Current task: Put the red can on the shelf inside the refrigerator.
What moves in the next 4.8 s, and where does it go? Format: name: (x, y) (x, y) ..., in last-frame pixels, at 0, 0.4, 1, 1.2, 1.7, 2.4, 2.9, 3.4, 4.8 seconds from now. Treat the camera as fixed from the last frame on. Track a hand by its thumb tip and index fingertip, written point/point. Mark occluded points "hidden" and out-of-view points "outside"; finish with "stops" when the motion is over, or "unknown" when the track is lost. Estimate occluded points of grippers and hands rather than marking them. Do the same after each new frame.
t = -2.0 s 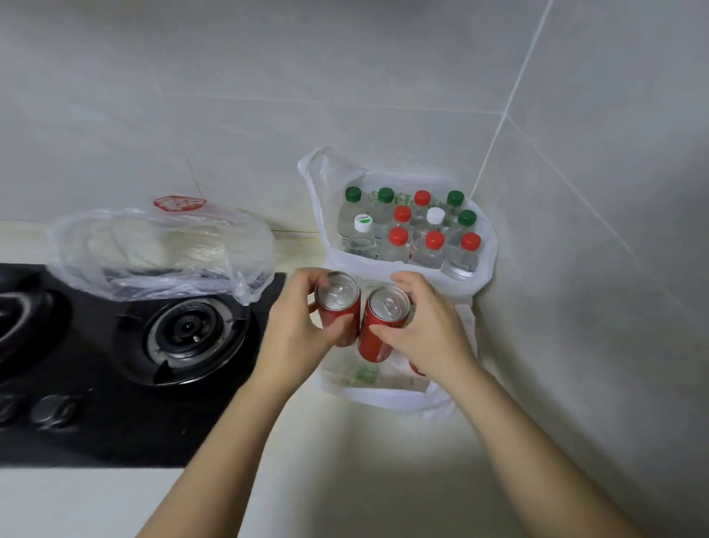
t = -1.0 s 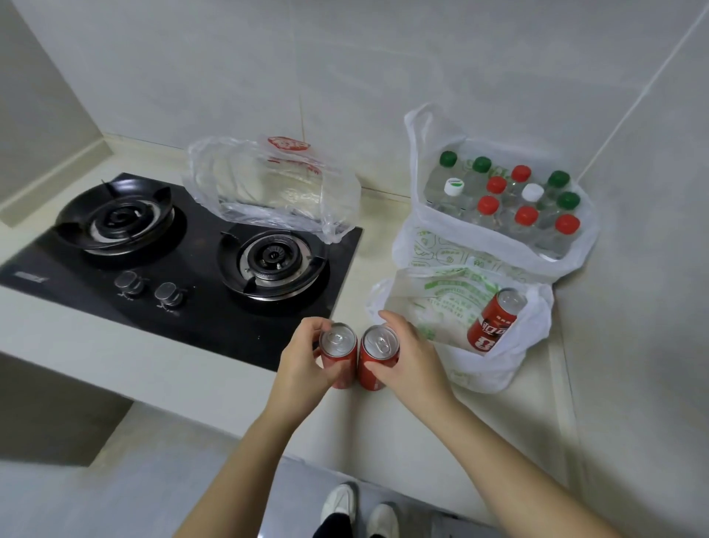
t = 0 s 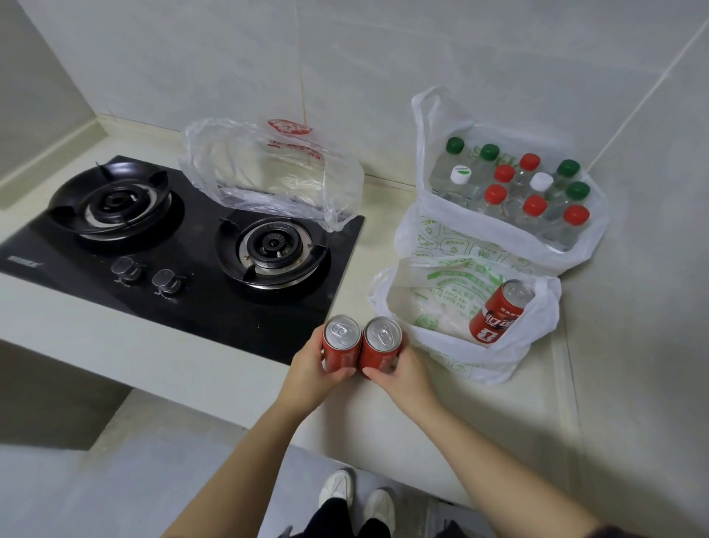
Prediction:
red soda can: (341, 345) (331, 349) (339, 294) (342, 200) (350, 104) outside hidden hidden hidden
red soda can: (380, 347) (385, 352) (398, 299) (435, 202) (465, 93) (138, 72) hidden hidden hidden
left hand: (353, 373)/(345, 326) (343, 377)/(333, 333) (354, 325)/(344, 286) (367, 236)/(347, 197) (385, 142)/(355, 89) outside unknown
right hand: (364, 373)/(377, 335) (369, 378)/(381, 354) (376, 332)/(393, 297) (403, 233)/(434, 193) (429, 134)/(466, 78) (98, 137)/(129, 56) unknown

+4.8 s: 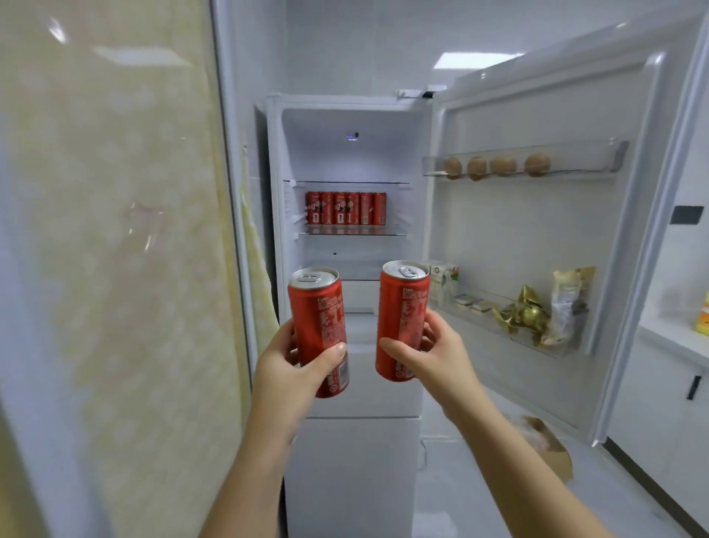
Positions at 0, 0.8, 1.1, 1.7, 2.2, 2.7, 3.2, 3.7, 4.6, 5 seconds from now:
red soda can: (319, 331) (338, 305) (334, 277) (319, 231) (335, 208) (347, 206) (352, 209) (354, 211) (367, 208) (368, 208)
red soda can: (402, 321) (408, 298) (393, 277) (355, 237) (358, 208) (368, 205) (372, 210) (374, 211) (385, 208) (385, 206)
left hand: (342, 345)/(322, 320) (354, 317)/(329, 292) (348, 288)/(332, 271) (331, 240)/(320, 229) (345, 215)/(334, 204) (355, 212)/(347, 203) (360, 213)/(355, 208) (361, 220)/(351, 211) (371, 219)/(362, 212) (371, 218)/(362, 211)
right hand: (380, 346)/(394, 316) (389, 322)/(399, 296) (379, 298)/(389, 277) (347, 251)/(356, 238) (350, 217)/(360, 207) (362, 210)/(372, 204) (366, 214)/(375, 208) (369, 219)/(384, 209) (387, 218)/(390, 219) (384, 216)/(387, 217)

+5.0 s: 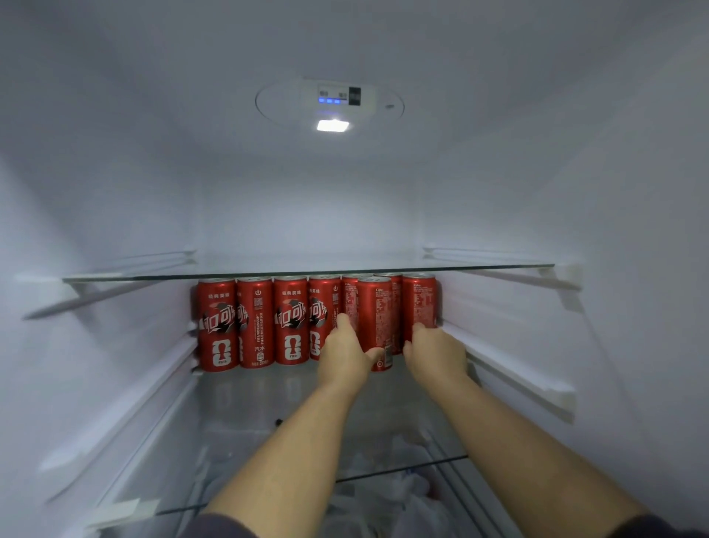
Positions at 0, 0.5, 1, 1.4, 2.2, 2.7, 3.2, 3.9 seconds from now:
left hand: (382, 346)/(355, 326) (380, 353)/(373, 343) (383, 343)/(369, 335) (377, 344)/(360, 337) unknown
right hand: (412, 336)/(417, 335) (411, 338)/(416, 334) (402, 342)/(414, 332) (408, 368)/(416, 343) unknown

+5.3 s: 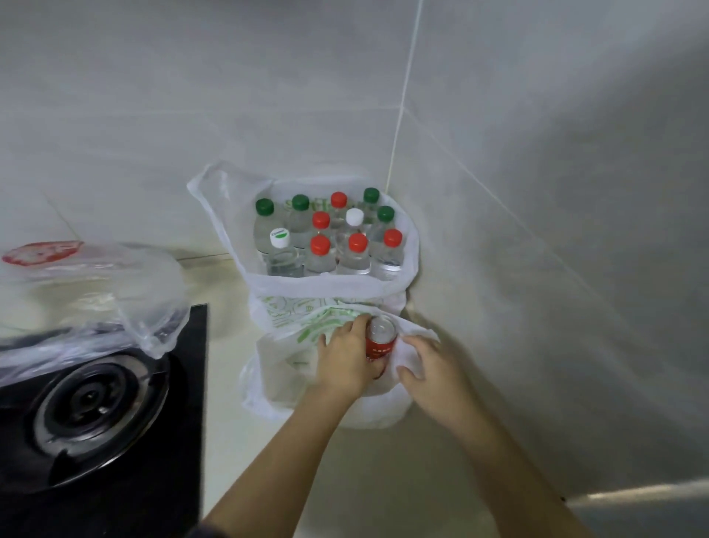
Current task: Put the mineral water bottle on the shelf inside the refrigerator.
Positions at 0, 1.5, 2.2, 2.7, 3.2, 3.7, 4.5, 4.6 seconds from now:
red soda can: (379, 344) (285, 386) (282, 382) (287, 388) (201, 452) outside outside outside
water bottle with green label and white-green cap: (284, 261) (284, 261) (278, 260) (281, 222) (295, 338) (268, 502) (301, 478) (304, 478)
left hand: (386, 356)/(370, 321) (300, 380)/(282, 352) (295, 380)/(280, 352) (298, 377)/(283, 349) (239, 414)/(213, 350) outside/(197, 487) (236, 534)/(206, 486) (236, 535)/(206, 487)
right hand: (400, 369)/(402, 340) (325, 301)/(328, 278) (283, 245)/(278, 235) (300, 174)/(298, 125) (301, 248)/(286, 181) (267, 440)/(244, 390) (296, 436)/(285, 387) (298, 438)/(291, 386)

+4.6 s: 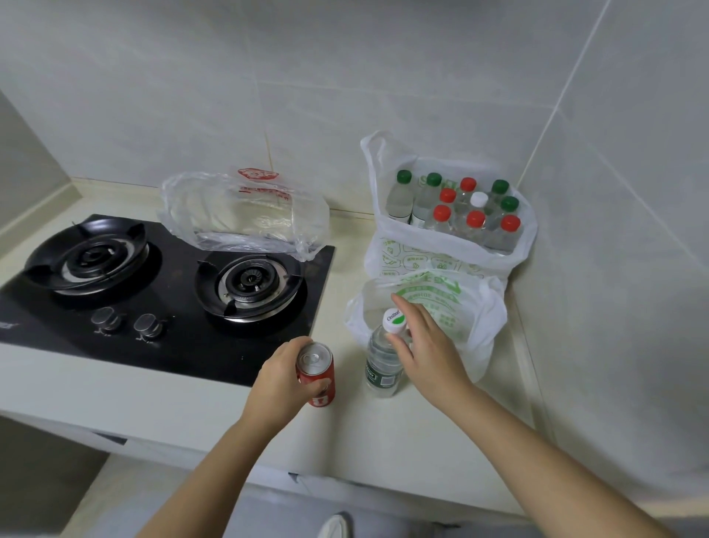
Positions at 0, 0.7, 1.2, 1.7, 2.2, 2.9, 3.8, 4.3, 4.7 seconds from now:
red soda can: (317, 374) (318, 372) (316, 371) (306, 289) (183, 215) outside hidden hidden hidden
water bottle with green label and white-green cap: (385, 356) (387, 354) (387, 354) (385, 268) (302, 170) outside hidden hidden hidden
left hand: (324, 384)/(315, 345) (328, 403)/(303, 362) (334, 396)/(317, 365) (332, 316)/(308, 277) (229, 239)/(192, 187) outside unknown
right hand: (388, 330)/(393, 295) (379, 398)/(399, 361) (370, 388)/(385, 359) (363, 314)/(383, 285) (284, 235)/(304, 184) outside unknown

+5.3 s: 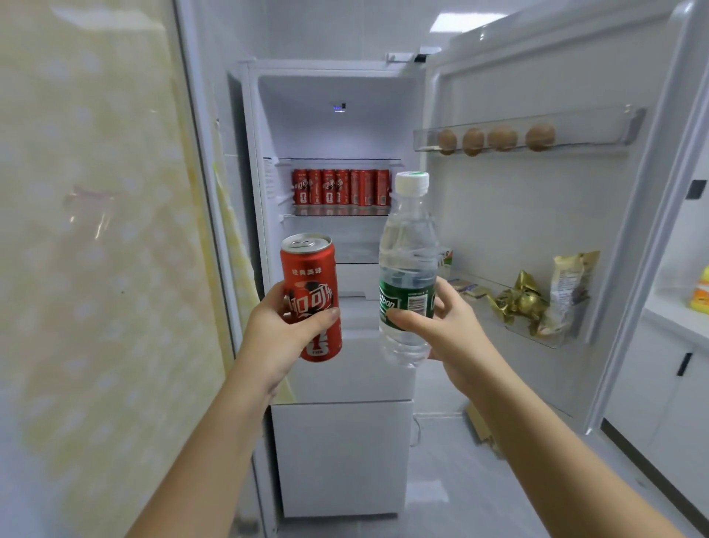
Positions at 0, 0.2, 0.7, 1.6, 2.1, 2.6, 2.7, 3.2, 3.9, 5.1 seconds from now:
red soda can: (312, 297) (309, 292) (293, 242) (326, 205) (335, 189) (343, 188) (343, 189) (344, 189) (348, 187) (341, 186)
water bottle with green label and white-green cap: (408, 272) (402, 270) (362, 237) (362, 225) (368, 231) (369, 233) (369, 233) (371, 234) (371, 234) (362, 225)
left hand: (340, 308)/(313, 277) (334, 300)/(309, 273) (311, 251)/(297, 233) (336, 212)/(326, 200) (345, 195)/(336, 184) (353, 191)/(342, 184) (353, 192)/(343, 187) (353, 191)/(340, 187) (354, 190)/(342, 185) (350, 263)/(343, 249)
right hand: (389, 317)/(401, 278) (383, 310)/(396, 274) (346, 259)/(358, 240) (352, 237)/(362, 227) (357, 243)/(370, 232) (357, 244)/(369, 235) (358, 245)/(369, 235) (358, 247)/(370, 237) (358, 249)/(370, 236) (346, 239)/(357, 231)

